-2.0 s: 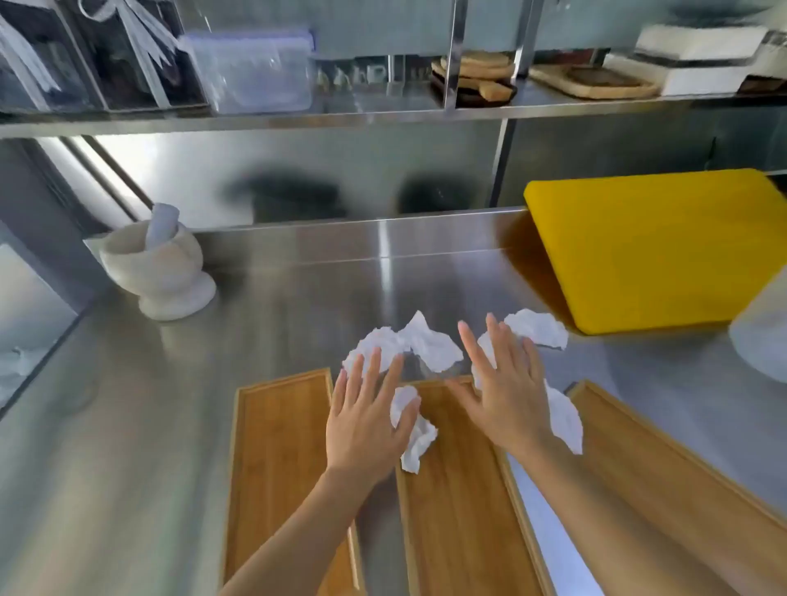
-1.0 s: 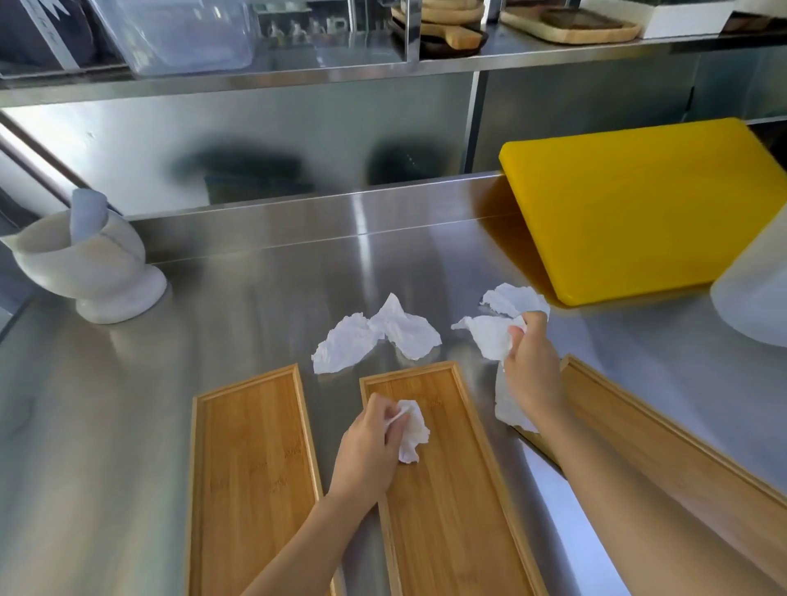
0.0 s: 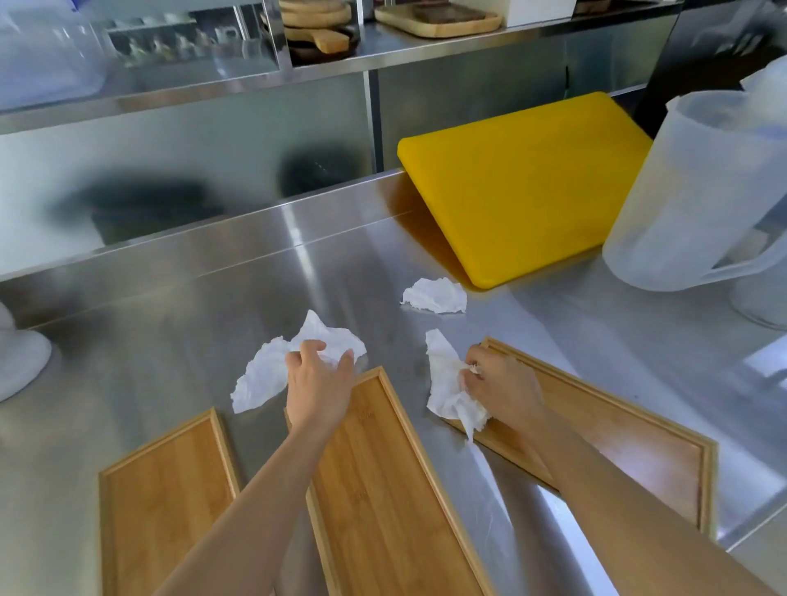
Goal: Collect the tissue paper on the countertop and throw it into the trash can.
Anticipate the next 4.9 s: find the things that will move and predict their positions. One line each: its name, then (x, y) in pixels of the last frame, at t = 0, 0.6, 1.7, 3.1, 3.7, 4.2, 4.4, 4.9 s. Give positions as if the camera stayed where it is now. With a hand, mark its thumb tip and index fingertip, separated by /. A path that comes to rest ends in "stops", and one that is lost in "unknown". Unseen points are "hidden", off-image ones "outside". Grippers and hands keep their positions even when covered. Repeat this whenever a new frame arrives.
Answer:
crumpled white tissues: (327, 347) (341, 349) (287, 365) (381, 446) outside outside outside outside
crumpled white tissues: (455, 383) (461, 351) (450, 326) (602, 456) outside outside outside outside
left hand: (348, 347)/(325, 343) (337, 347)/(335, 343) (290, 358)/(266, 339) (369, 426)/(368, 448) outside outside outside outside
right hand: (466, 362)/(471, 365) (467, 332)/(480, 336) (423, 301)/(441, 278) (597, 386)/(608, 417) outside outside outside outside

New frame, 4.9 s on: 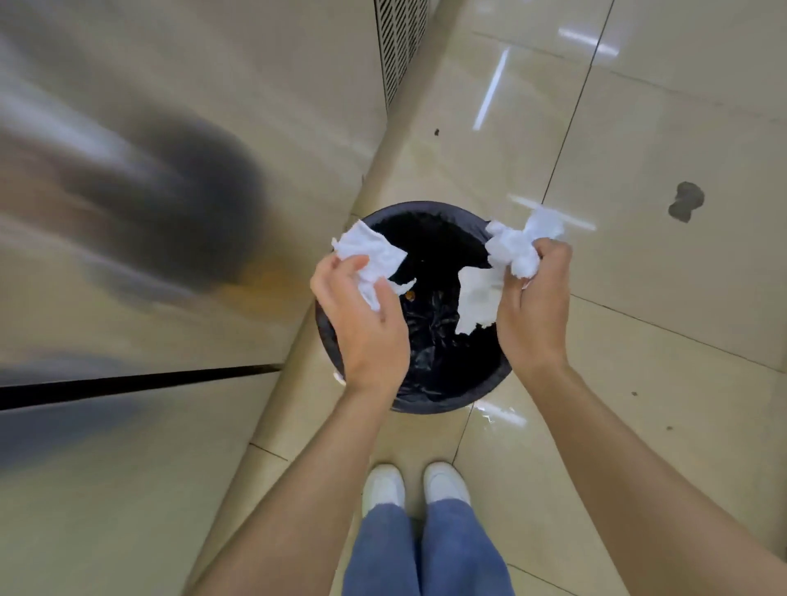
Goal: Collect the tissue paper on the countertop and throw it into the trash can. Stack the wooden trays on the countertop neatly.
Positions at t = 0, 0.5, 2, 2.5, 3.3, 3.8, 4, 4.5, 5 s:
crumpled white tissues: (370, 258) (407, 330) stops
crumpled white tissues: (514, 249) (422, 323) stops
left hand: (374, 285)/(361, 260) (408, 337)/(397, 294) unknown
right hand: (519, 265)/(517, 248) (440, 337)/(445, 287) unknown

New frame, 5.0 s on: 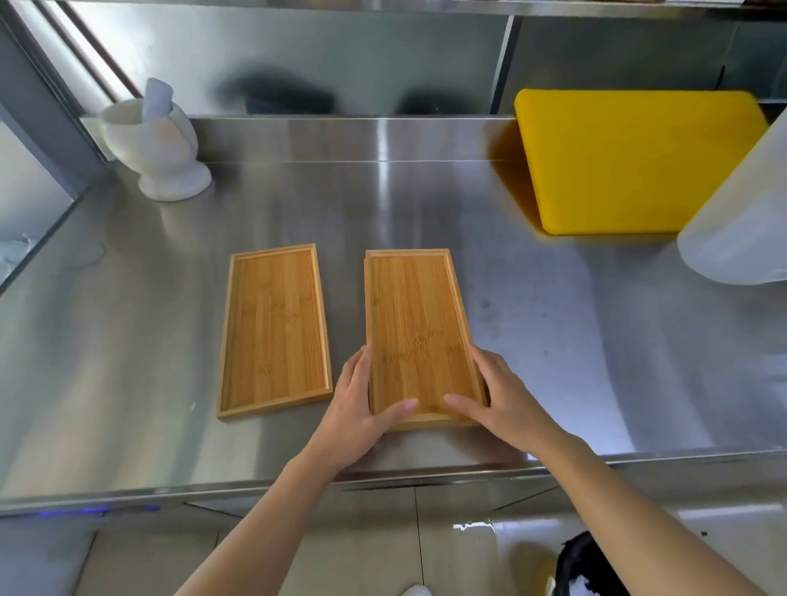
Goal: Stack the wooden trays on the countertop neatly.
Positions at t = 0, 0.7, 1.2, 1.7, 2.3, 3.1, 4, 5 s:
rectangular wooden tray: (417, 332) (422, 333) (421, 333) (421, 334) (428, 416) stops
rectangular wooden tray: (275, 328) (275, 328) (275, 328) (275, 328) (275, 328) (281, 322) (399, 277) (415, 320)
left hand: (420, 397)/(375, 335) (396, 428)/(363, 367) (392, 425)/(362, 369) (391, 426)/(360, 374) (318, 395)/(284, 361) (249, 361)/(220, 356) (341, 321)/(329, 356) (374, 368)/(362, 389)
right hand: (440, 393)/(461, 336) (450, 421)/(464, 353) (449, 419)/(464, 355) (448, 421)/(463, 358) (416, 366)/(420, 328) (283, 338)/(327, 331) (453, 304)/(453, 332) (471, 348)/(480, 358)

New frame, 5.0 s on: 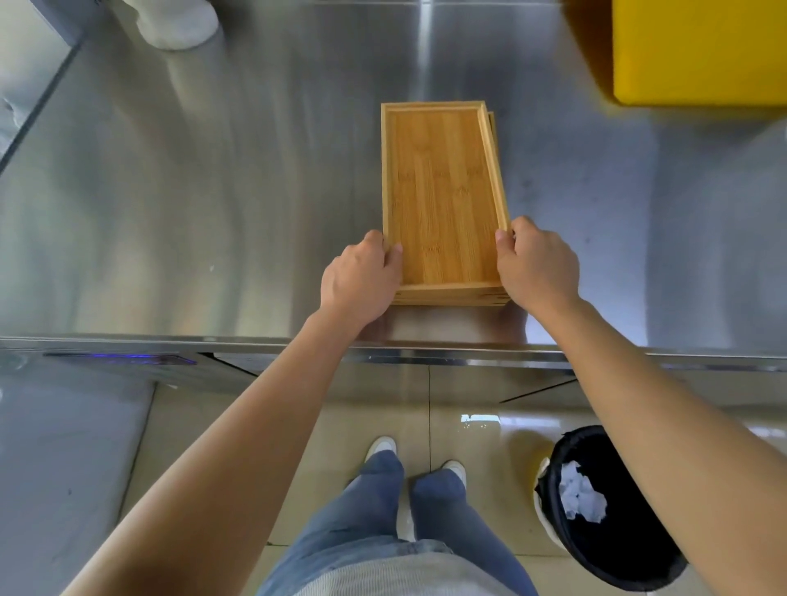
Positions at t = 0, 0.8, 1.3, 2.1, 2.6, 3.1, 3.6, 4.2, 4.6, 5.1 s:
rectangular wooden tray: (450, 297) (450, 297) (450, 297) (450, 297) (443, 304) (441, 297) (439, 289) (432, 298) (428, 302) (412, 245)
rectangular wooden tray: (450, 304) (450, 304) (450, 304) (450, 304) (450, 304) (450, 304) (437, 302) (429, 306) (425, 309) (407, 249)
rectangular wooden tray: (443, 197) (445, 195) (447, 195) (446, 192) (446, 202) (444, 197) (440, 190) (438, 197) (435, 200) (422, 140)
left hand: (393, 239)/(379, 261) (436, 283)/(400, 216) (433, 293)/(401, 219) (395, 197)/(405, 241) (402, 233)/(383, 248) (402, 218)/(394, 247) (405, 221)/(399, 240) (390, 234)/(383, 228) (388, 238)/(381, 228) (369, 178)/(379, 165)
right hand: (503, 223)/(511, 239) (455, 297)/(483, 222) (458, 295)/(496, 220) (489, 219)/(496, 221) (490, 237)/(492, 233) (503, 244)/(490, 238) (489, 227)/(475, 234) (484, 235)/(477, 223) (480, 241)/(472, 227) (473, 182)/(468, 169)

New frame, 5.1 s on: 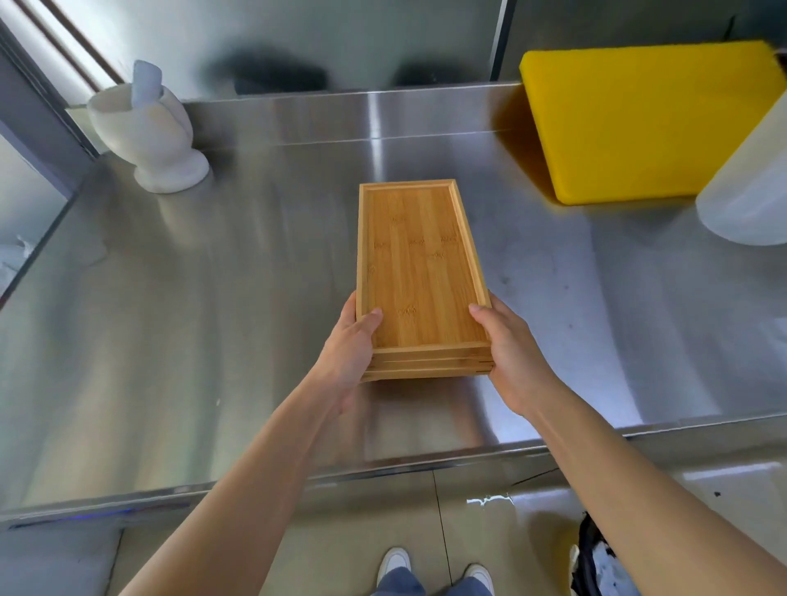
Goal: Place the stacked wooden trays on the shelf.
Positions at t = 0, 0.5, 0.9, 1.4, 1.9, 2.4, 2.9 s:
rectangular wooden tray: (427, 364) (395, 143) outside outside outside outside outside
rectangular wooden tray: (427, 374) (383, 111) outside outside outside outside outside
rectangular wooden tray: (417, 264) (390, 46) outside outside outside stops
left hand: (375, 303)/(379, 287) (335, 81)/(342, 84) outside outside outside outside outside
right hand: (470, 299)/(460, 283) (451, 73)/(438, 69) outside outside outside outside outside

